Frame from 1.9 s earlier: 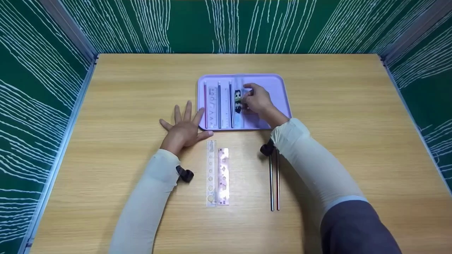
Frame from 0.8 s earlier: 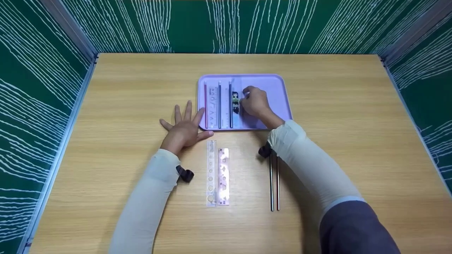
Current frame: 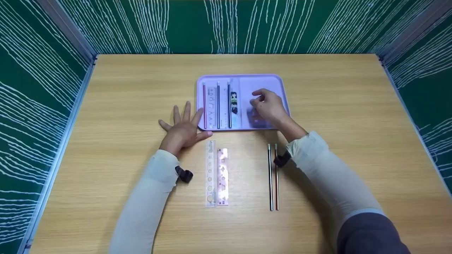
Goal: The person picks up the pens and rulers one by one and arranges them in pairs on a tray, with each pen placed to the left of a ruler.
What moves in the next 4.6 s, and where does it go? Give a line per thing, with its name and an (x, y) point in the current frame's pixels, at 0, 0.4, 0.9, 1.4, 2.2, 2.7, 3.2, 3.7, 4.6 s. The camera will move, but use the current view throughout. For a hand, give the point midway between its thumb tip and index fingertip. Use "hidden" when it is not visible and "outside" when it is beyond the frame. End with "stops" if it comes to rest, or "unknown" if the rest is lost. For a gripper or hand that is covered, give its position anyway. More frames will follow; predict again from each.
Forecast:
red pencil: (277, 176) (277, 176) (277, 176) (277, 176) (277, 176) (277, 176) (274, 177) (272, 175) (269, 170)
right hand: (260, 96) (266, 101) (273, 112) (283, 128) (282, 146) (280, 149) (280, 151) (278, 150) (277, 147)

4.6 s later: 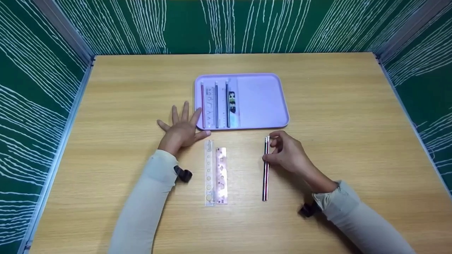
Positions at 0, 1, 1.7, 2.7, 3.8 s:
red pencil: (268, 169) (269, 164) (269, 162) (264, 157) (260, 149)
right hand: (275, 146) (278, 142) (276, 141) (273, 135) (267, 134)

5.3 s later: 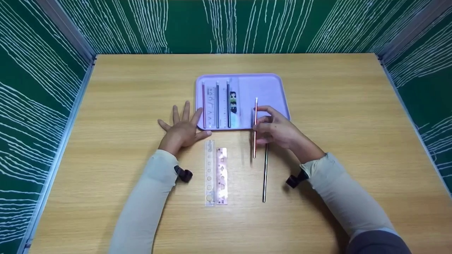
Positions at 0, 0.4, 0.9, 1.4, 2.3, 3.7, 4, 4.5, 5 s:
red pencil: (255, 128) (254, 121) (253, 113) (250, 109) (246, 104) (242, 105) stops
right hand: (264, 117) (261, 110) (260, 103) (258, 99) (255, 94) (252, 97) (253, 98) (254, 102) (245, 120)

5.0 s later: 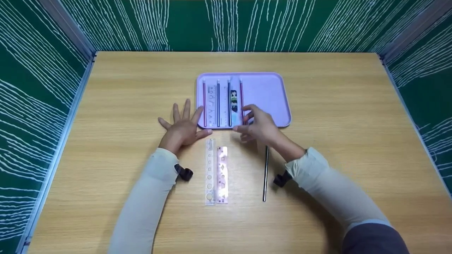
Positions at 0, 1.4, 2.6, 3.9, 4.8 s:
pink patterned ruler: (222, 175) (221, 175) (226, 169) (240, 146) (249, 129)
right hand: (246, 119) (232, 157) (236, 150) (251, 129) (261, 116)

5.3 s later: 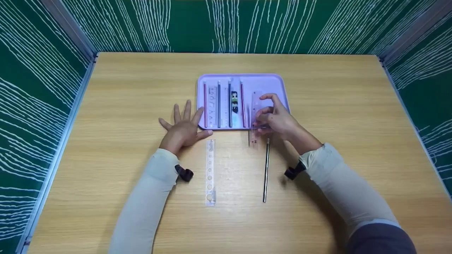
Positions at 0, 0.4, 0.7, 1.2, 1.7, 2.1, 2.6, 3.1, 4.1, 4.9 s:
pink patterned ruler: (256, 119) (256, 111) (256, 106) (253, 105) (249, 106) stops
right hand: (268, 107) (269, 100) (267, 97) (264, 96) (261, 96) (260, 96) (261, 98) (262, 97) (277, 131) (272, 154)

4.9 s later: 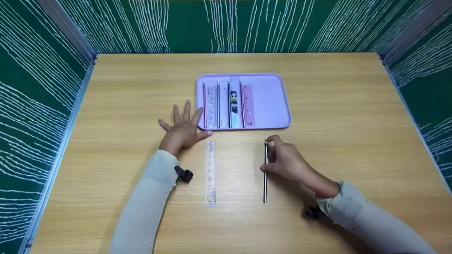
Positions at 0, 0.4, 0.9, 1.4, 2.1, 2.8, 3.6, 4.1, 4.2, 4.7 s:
dark blue pencil: (266, 171) (267, 171) (268, 167) (267, 170) (267, 170) (270, 168) (268, 142) (267, 130) (266, 128) (264, 119)
right hand: (273, 154) (274, 156) (274, 156) (273, 158) (272, 163) (275, 159) (276, 134) (274, 122) (273, 120) (272, 110)

